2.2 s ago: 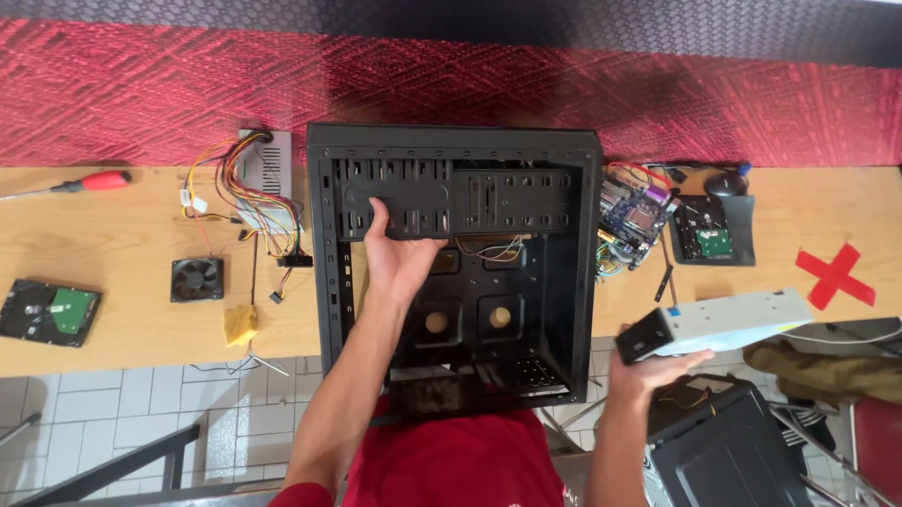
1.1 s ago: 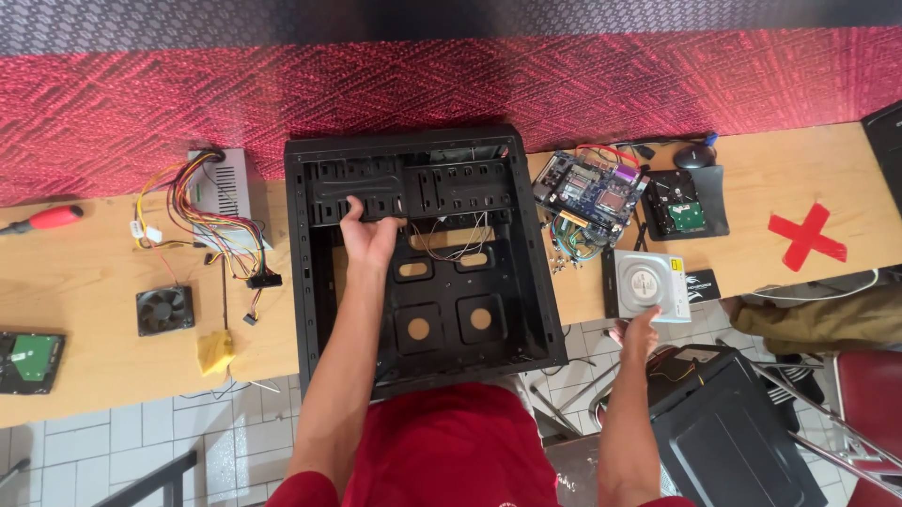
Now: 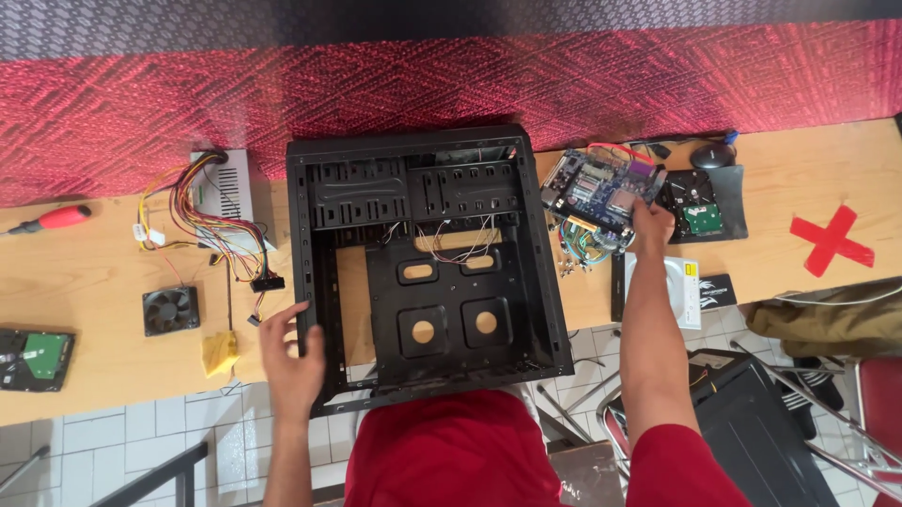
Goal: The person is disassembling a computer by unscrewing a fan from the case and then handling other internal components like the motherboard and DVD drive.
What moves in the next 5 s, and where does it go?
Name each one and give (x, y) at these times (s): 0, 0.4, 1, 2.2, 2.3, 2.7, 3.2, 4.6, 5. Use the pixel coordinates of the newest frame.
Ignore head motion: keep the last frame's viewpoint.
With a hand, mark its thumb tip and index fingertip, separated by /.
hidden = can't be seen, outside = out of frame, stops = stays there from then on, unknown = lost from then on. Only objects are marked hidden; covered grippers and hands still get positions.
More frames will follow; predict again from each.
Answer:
blue motherboard: (603, 192) (604, 187) (572, 189) (384, 178) stops
square silver CPU chip: (622, 201) (626, 194) hidden (417, 177) stops
left hand: (312, 329)/(304, 306) (320, 329)/(306, 302) (338, 305)/(327, 284) (379, 168)/(338, 128) (401, 161)/(364, 111) (406, 166)/(390, 124) (400, 169)/(391, 125) (416, 160)/(391, 143) (417, 158)/(395, 140)
right hand: (638, 201)/(639, 214) (641, 191)/(653, 201) (619, 195)/(628, 194) (432, 163)/(434, 165) (433, 163)/(435, 165) (430, 162)/(432, 166) (432, 165)/(434, 165) (435, 164)/(433, 165) (437, 186)/(445, 166)

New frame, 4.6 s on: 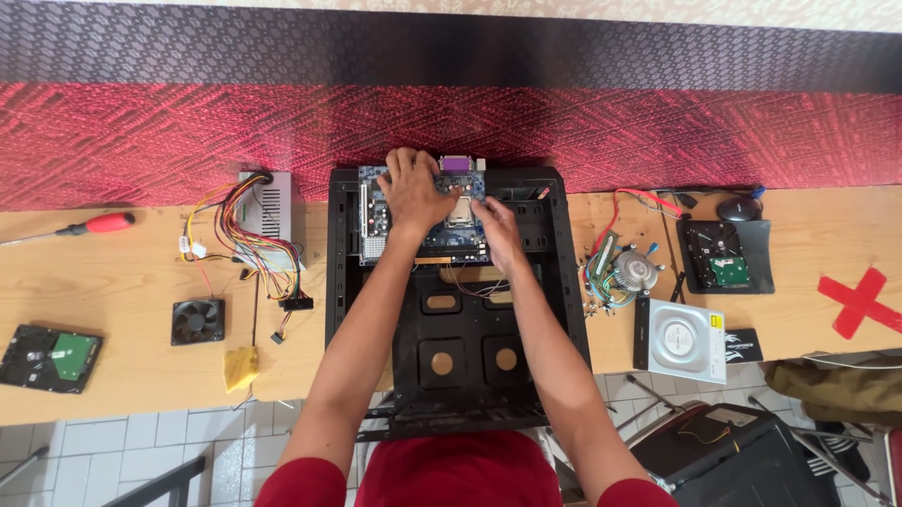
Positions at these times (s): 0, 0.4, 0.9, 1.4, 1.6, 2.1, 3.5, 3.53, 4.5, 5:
left hand: (455, 193)/(433, 175) (455, 191)/(437, 173) (459, 190)/(436, 172) (457, 206)/(437, 175) (453, 228)/(435, 179) (452, 230)/(440, 185) (445, 178)/(438, 182) stops
right hand: (472, 198)/(470, 199) (471, 219)/(480, 200) (468, 224)/(479, 194) stops

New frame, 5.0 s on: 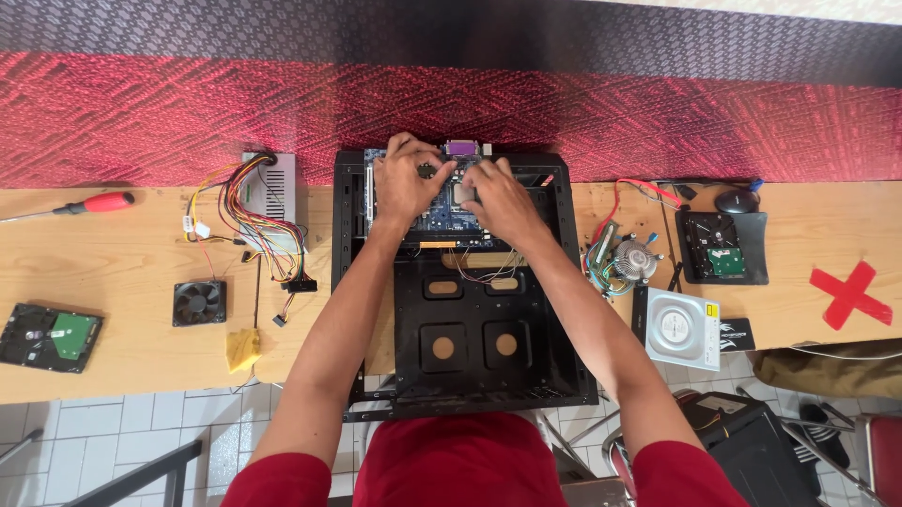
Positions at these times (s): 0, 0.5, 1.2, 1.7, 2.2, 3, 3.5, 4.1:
square silver CPU chip: (464, 193) (464, 194) (464, 193) (567, 206) (593, 283) hidden hidden hidden
left hand: (451, 164)/(441, 172) (451, 163)/(441, 173) (451, 165)/(442, 173) (452, 165)/(442, 174) (421, 157)/(431, 155) (384, 191)/(382, 172) (370, 192)/(380, 172) (361, 190)/(376, 168)
right hand: (467, 208)/(468, 193) (466, 209)/(468, 187) (468, 208)/(469, 188) (560, 218)/(573, 208) (599, 280)/(605, 278) (581, 296)/(580, 288) (594, 284)/(594, 280) (534, 247)/(531, 234)

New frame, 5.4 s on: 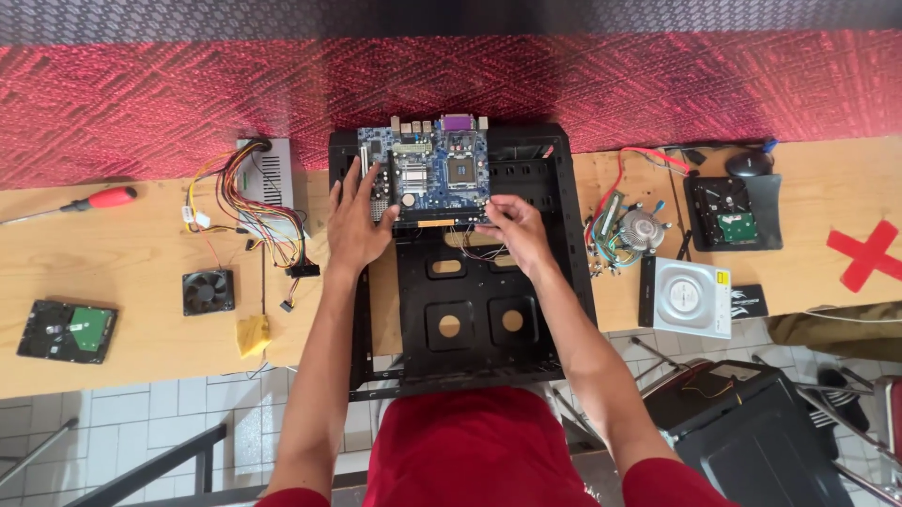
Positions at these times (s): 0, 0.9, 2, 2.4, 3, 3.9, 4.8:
left hand: (399, 205)/(379, 162) (402, 210)/(379, 169) (397, 203)/(384, 187) (400, 201)/(360, 145) (404, 204)/(369, 140) stops
right hand: (488, 205)/(492, 200) (483, 209)/(500, 199) (415, 212)/(406, 205) (413, 212)/(407, 201) (411, 210)/(407, 203) (412, 214)/(409, 195) (404, 206)/(407, 200)

